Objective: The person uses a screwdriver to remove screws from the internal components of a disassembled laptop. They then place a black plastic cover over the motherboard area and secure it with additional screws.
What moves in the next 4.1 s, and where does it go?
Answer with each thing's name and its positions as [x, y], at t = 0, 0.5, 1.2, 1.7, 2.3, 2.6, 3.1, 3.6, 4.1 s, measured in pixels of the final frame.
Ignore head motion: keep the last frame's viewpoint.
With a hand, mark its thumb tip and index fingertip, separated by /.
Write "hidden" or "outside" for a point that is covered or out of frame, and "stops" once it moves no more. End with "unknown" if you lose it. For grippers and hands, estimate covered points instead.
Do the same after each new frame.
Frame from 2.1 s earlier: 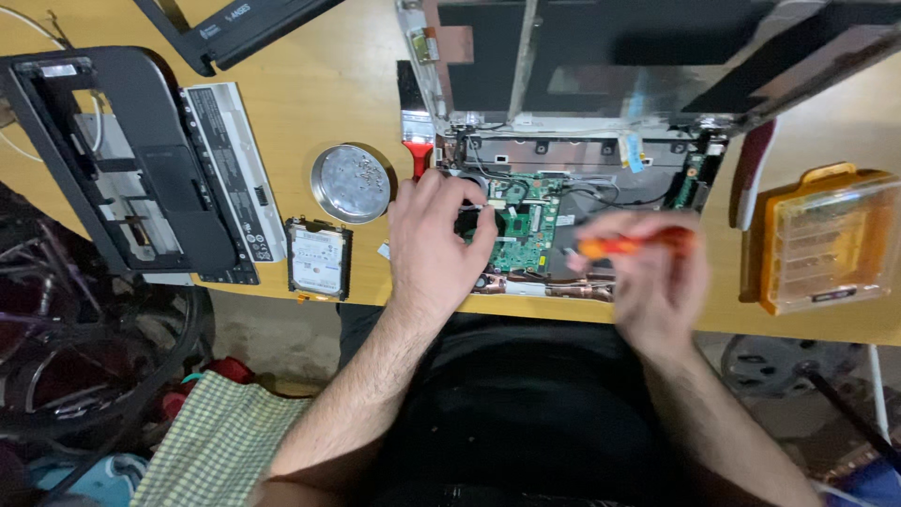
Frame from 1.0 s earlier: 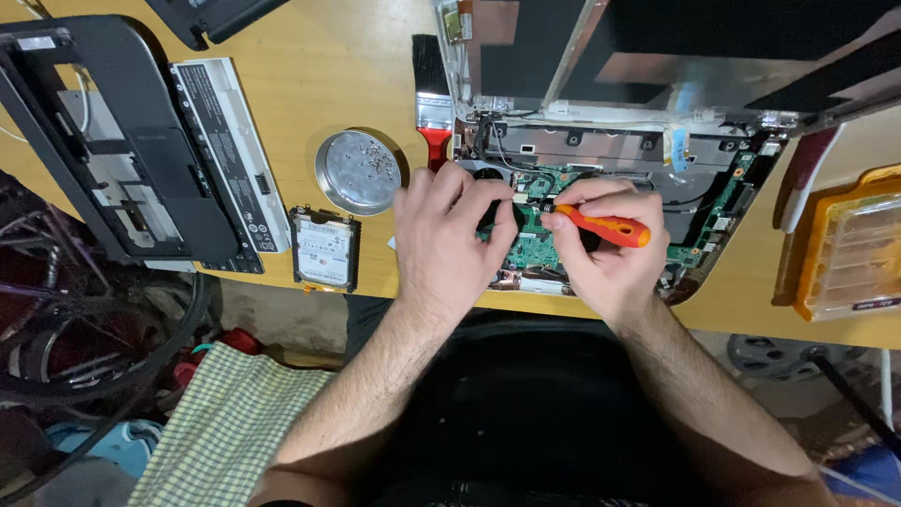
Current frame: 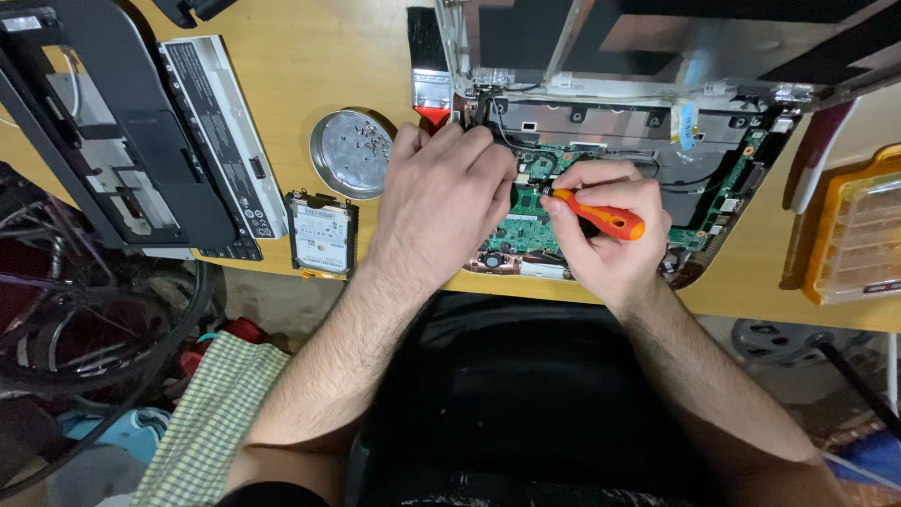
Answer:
orange and red screwdriver: [594, 213] [589, 218] [595, 221] [592, 220] [588, 221] [591, 220] [593, 218] [593, 218] [775, 294]
left hand: [502, 169]/[493, 182] [505, 171]/[492, 178] [504, 172]/[492, 176] [500, 171]/[496, 178] [499, 170]/[495, 177] [506, 167]/[496, 177] [503, 164]/[492, 179] [502, 167]/[494, 176] [457, 258]/[453, 255]
right hand: [548, 196]/[582, 198] [545, 198]/[570, 204] [548, 201]/[576, 207] [546, 198]/[573, 207] [544, 200]/[569, 204] [548, 197]/[576, 204] [550, 197]/[584, 203] [547, 197]/[579, 201] [719, 283]/[767, 251]

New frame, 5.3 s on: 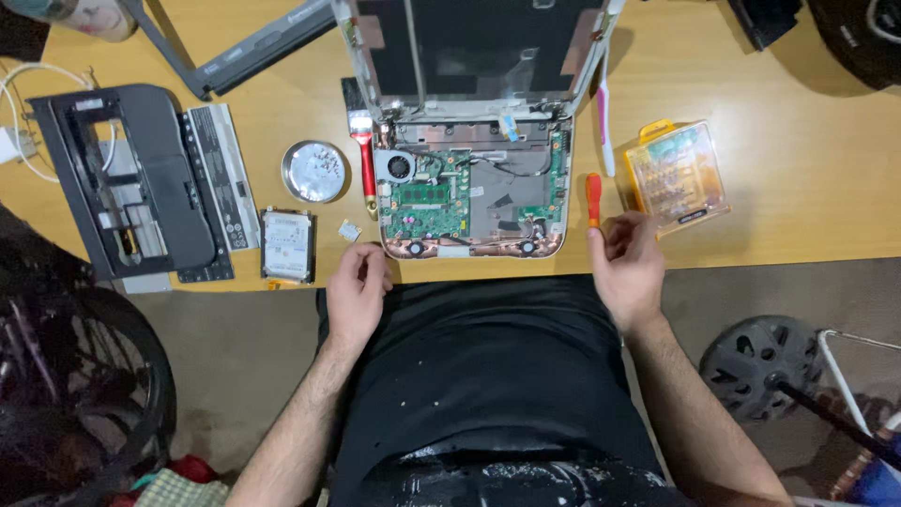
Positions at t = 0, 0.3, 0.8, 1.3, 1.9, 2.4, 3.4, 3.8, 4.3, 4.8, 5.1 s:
black plastic laptop palmrest cover: [129, 180] [129, 180] [129, 180] [129, 180] [125, 172] [106, 186] [451, 296] [481, 315] [472, 285] [510, 240] [494, 335]
left hand: [377, 255]/[384, 257] [384, 250]/[386, 267] [348, 257]/[353, 251] [279, 255]/[275, 242] [225, 232]/[150, 219] [208, 251]/[128, 234] [396, 327]/[409, 300] [340, 365]/[337, 362] [360, 303]/[379, 289] [404, 285]/[400, 250] [392, 313]/[395, 313]
right hand: [595, 229]/[618, 223] [596, 231]/[618, 228] [601, 228]/[621, 226] [606, 234]/[621, 230] [465, 314]/[466, 307] [437, 304]/[436, 296] [551, 326]/[550, 296] [559, 327]/[562, 322] [558, 313]/[559, 282] [598, 287]/[621, 251] [615, 372]/[594, 318]

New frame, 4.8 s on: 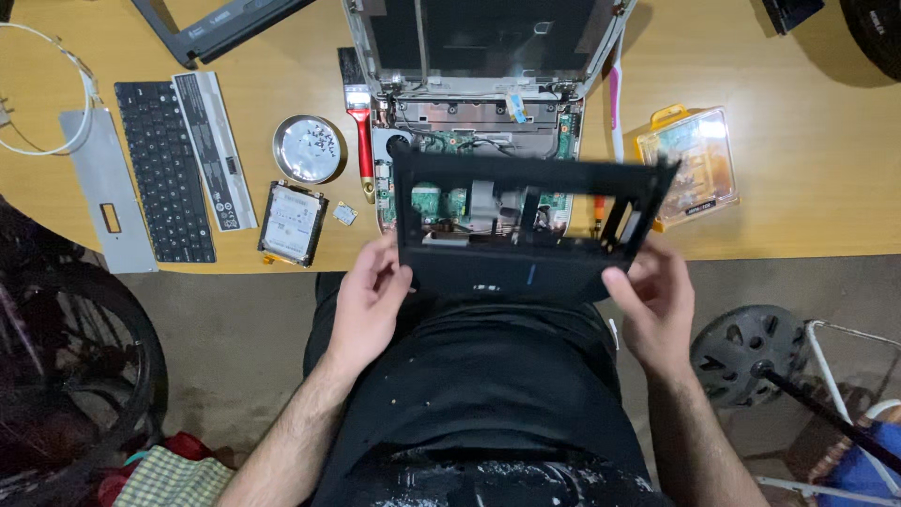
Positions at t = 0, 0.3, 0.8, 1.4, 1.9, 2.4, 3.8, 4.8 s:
black plastic laptop palmrest cover: [521, 225] [504, 321] [483, 324] [483, 310] [495, 266] [483, 179] [477, 170] [482, 177]
left hand: [410, 270]/[405, 234] [397, 298]/[400, 299] [381, 291]/[391, 295] [394, 297]/[386, 288] [383, 283]/[382, 273] [384, 224]/[381, 198] [385, 221]/[374, 195] [471, 97]/[473, 96]
right hand: [608, 275]/[632, 239] [626, 362]/[604, 307] [605, 312]/[599, 309] [575, 301]/[597, 295] [586, 290]/[613, 279] [574, 227]/[579, 185] [560, 225]/[587, 173] [562, 228]/[585, 176]

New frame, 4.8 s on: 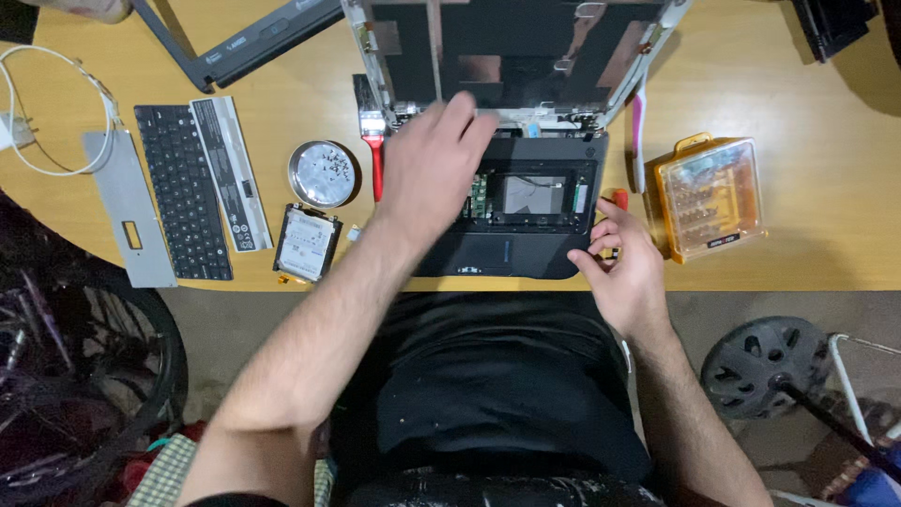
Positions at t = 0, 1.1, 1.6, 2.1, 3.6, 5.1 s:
left hand: [486, 127]/[487, 126] [445, 135]/[460, 123] [473, 129]/[466, 130] [492, 121]/[488, 131] [395, 210]/[378, 191] [388, 139]/[369, 103]

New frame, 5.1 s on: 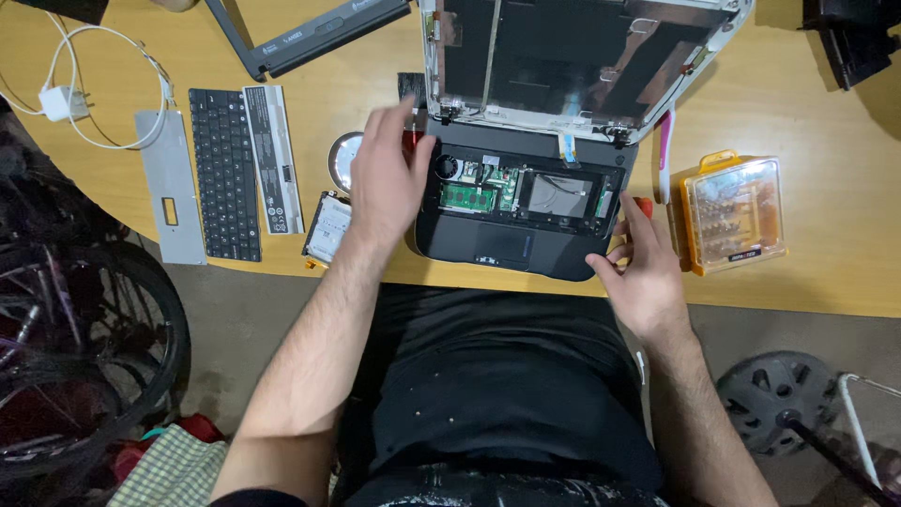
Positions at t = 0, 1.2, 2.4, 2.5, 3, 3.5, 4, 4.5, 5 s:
left hand: [429, 135]/[414, 100] [423, 198]/[422, 171] [449, 259]/[429, 234] [453, 260]/[427, 231] [472, 263]/[444, 233] [446, 243]/[446, 239] [433, 238]/[423, 223] [427, 228]/[426, 227] [444, 224]/[433, 220]
right hand: [592, 258]/[628, 196] [605, 245]/[629, 196] [602, 260]/[629, 203] [596, 261]/[624, 214] [575, 265]/[597, 232] [581, 258]/[596, 242] [577, 262]/[594, 245] [582, 267]/[616, 282] [621, 248]/[638, 238]

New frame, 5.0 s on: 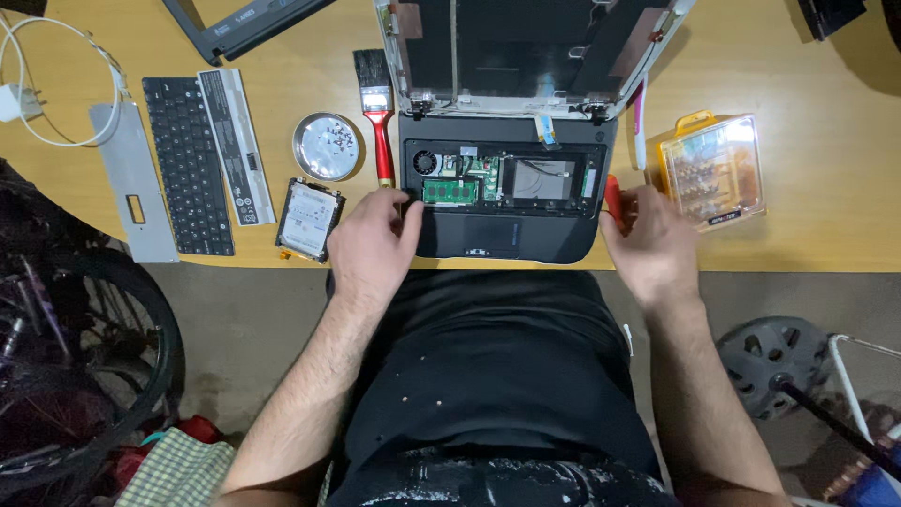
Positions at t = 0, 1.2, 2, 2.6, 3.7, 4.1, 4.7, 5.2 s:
orange and red screwdriver: [614, 206] [541, 168] stops
left hand: [417, 204]/[406, 201] [503, 213]/[498, 176] [506, 202]/[495, 188] [494, 181]/[488, 167] [484, 199]/[481, 194] [495, 205]/[495, 187] [499, 199]/[499, 174] [497, 197]/[496, 180]
right hand: [601, 219]/[618, 208] [524, 173]/[539, 155] [527, 168]/[543, 154] [536, 166]/[556, 147] [536, 174]/[556, 152] stops

